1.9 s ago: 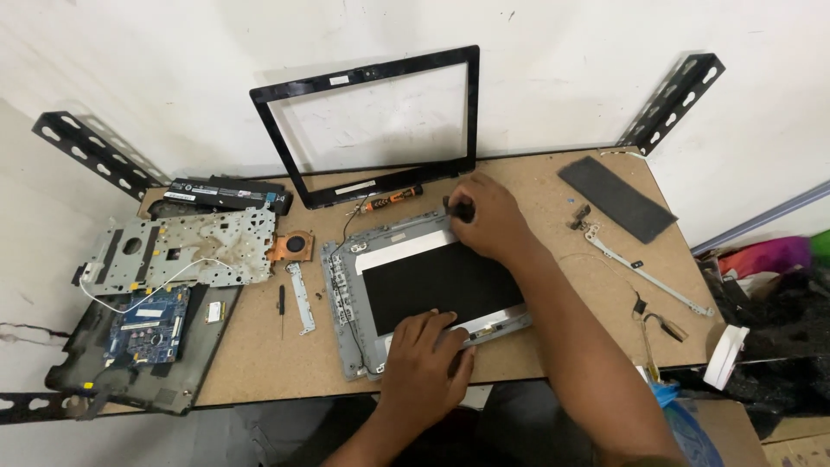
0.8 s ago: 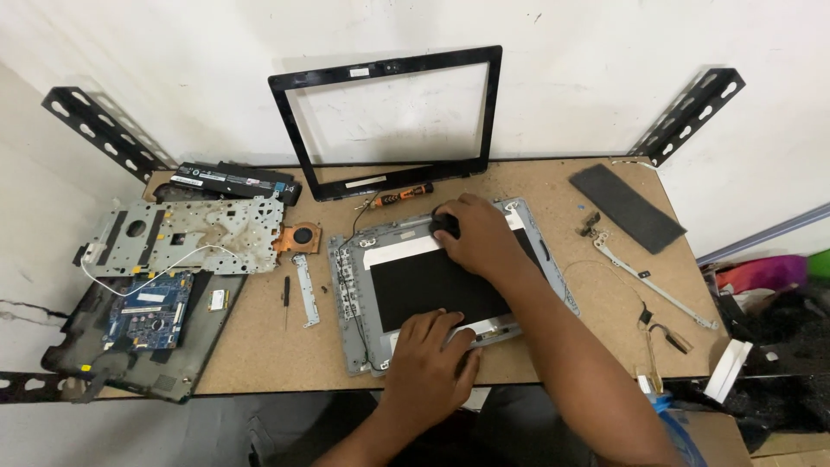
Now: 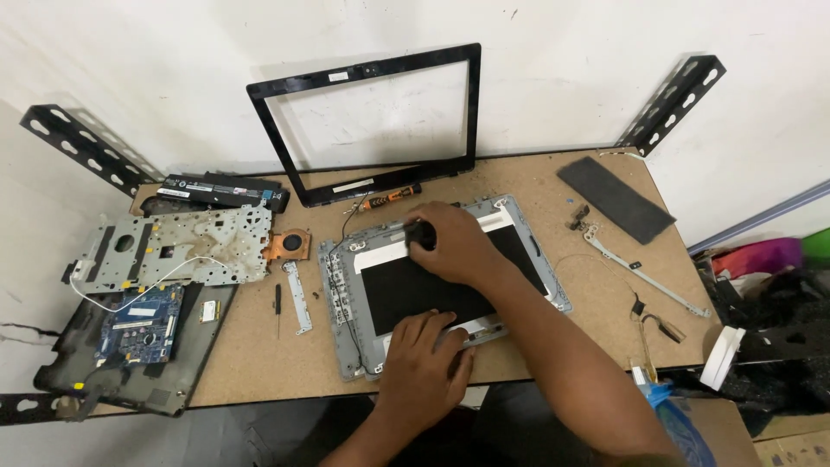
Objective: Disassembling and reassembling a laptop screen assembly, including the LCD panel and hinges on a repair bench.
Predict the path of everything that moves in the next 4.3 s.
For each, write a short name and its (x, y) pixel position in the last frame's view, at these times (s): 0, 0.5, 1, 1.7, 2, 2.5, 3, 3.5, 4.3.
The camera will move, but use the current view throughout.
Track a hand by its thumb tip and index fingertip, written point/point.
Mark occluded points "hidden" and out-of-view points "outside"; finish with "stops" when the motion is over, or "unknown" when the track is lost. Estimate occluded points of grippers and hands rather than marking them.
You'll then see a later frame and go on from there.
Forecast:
small black foam piece: (420, 233) (416, 235) (413, 234) (447, 211) (461, 205) (467, 204) (473, 207) (467, 208) (447, 216)
right hand: (413, 245)/(404, 223) (409, 248)/(401, 229) (405, 247)/(400, 224) (437, 217)/(431, 204) (441, 208)/(445, 209) (453, 209)/(453, 199) (450, 208)/(449, 208) (461, 215)/(452, 203) (443, 225)/(432, 190)

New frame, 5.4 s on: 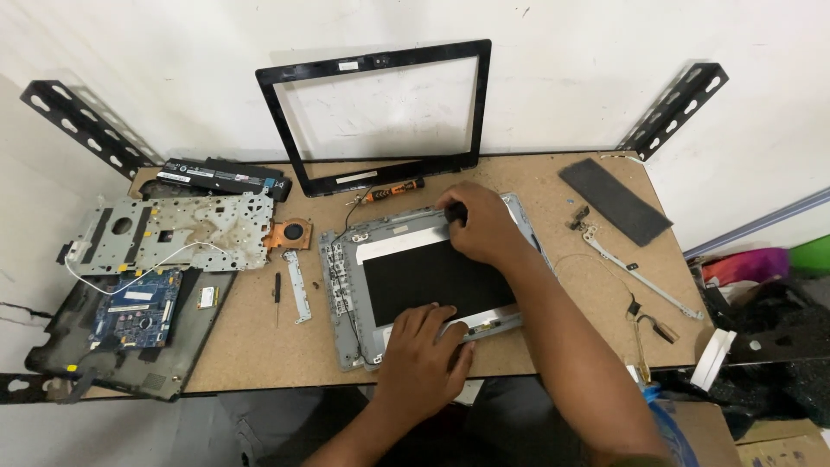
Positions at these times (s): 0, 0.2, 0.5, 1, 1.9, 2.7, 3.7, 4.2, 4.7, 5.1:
small black foam piece: (455, 213) (438, 226) (448, 217) (443, 220) (443, 220) (443, 219) (452, 212) (449, 217) stops
right hand: (459, 222)/(439, 209) (438, 233)/(418, 222) (448, 225)/(432, 216) (442, 227)/(425, 215) (437, 228)/(429, 217) (437, 228)/(428, 215) (450, 221)/(436, 205) (443, 224)/(431, 212) (435, 229)/(429, 216) (434, 229)/(428, 216)

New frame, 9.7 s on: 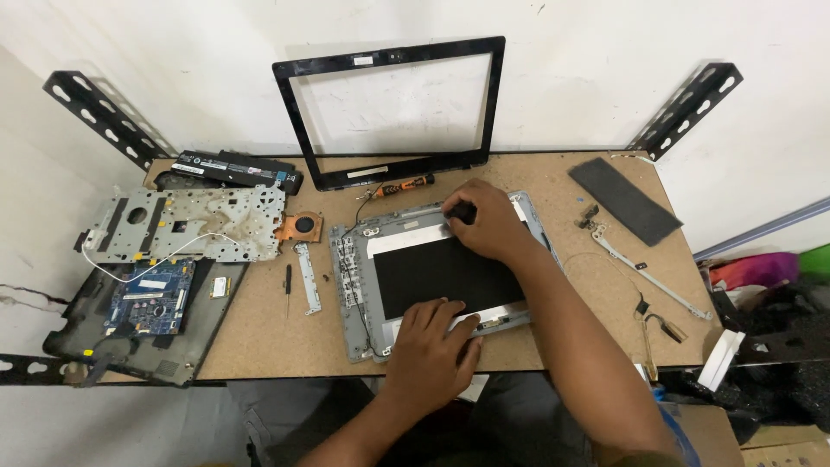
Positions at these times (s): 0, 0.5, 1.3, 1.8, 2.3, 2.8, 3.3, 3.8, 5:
left hand: (479, 337)/(475, 319) (479, 338)/(475, 320) (479, 340)/(476, 320) (479, 339)/(476, 320) (480, 338)/(475, 320) (480, 340)/(475, 320) (479, 337)/(476, 320) (430, 226)/(428, 219) (397, 223)/(399, 216)

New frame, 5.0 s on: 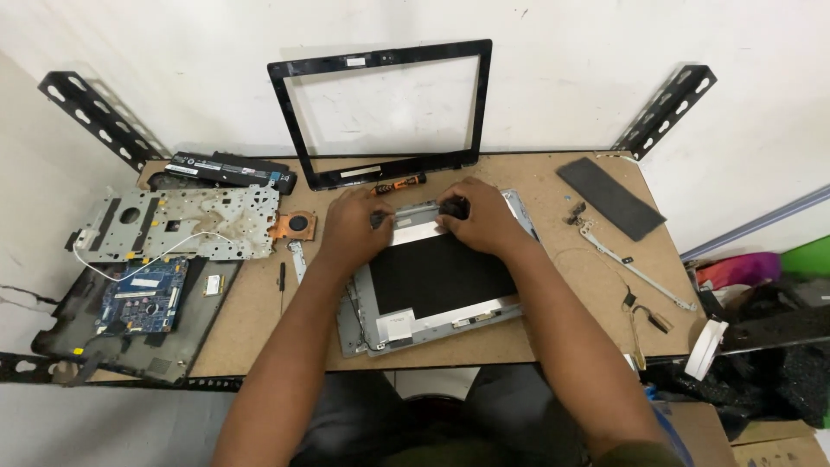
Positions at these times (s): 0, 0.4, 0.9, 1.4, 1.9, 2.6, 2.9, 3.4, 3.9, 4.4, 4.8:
small black foam piece: (453, 209) (453, 210) (454, 208) (449, 211) (444, 214) (452, 204) (439, 213) (450, 210) (446, 216) (434, 224) (434, 221)
right hand: (440, 219)/(438, 203) (439, 221)/(437, 204) (443, 222)/(436, 193) (444, 225)/(439, 206) (440, 225)/(435, 215) (443, 214)/(439, 195) (429, 222)/(422, 203) (443, 217)/(438, 203) (438, 223)/(435, 209) (425, 234)/(421, 219) (425, 232)/(422, 216)

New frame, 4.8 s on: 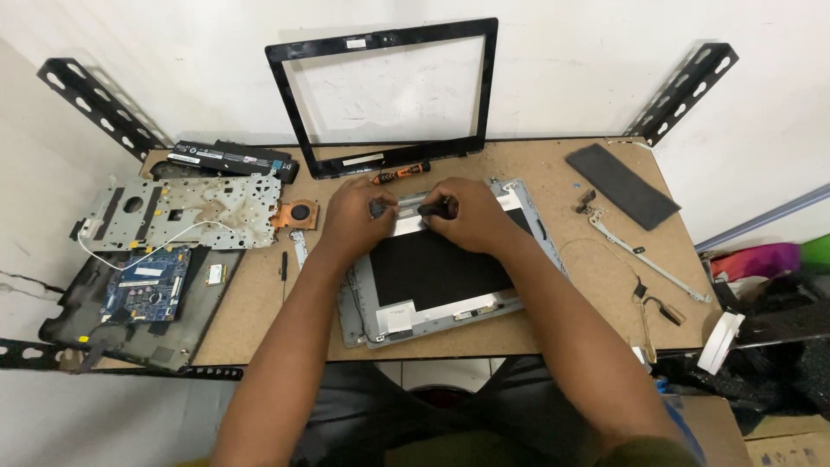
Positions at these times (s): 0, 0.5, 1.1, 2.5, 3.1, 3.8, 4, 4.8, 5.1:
small black foam piece: (437, 209) (439, 204) (434, 203) (454, 196) (449, 203) (455, 198) (459, 200) (445, 197) (423, 209)
right hand: (427, 220)/(425, 204) (429, 211)/(425, 195) (429, 210)/(421, 191) (448, 207)/(446, 194) (444, 213)/(442, 201) (444, 207)/(447, 196) (452, 210)/(454, 200) (438, 211)/(442, 201) (421, 220)/(426, 210)

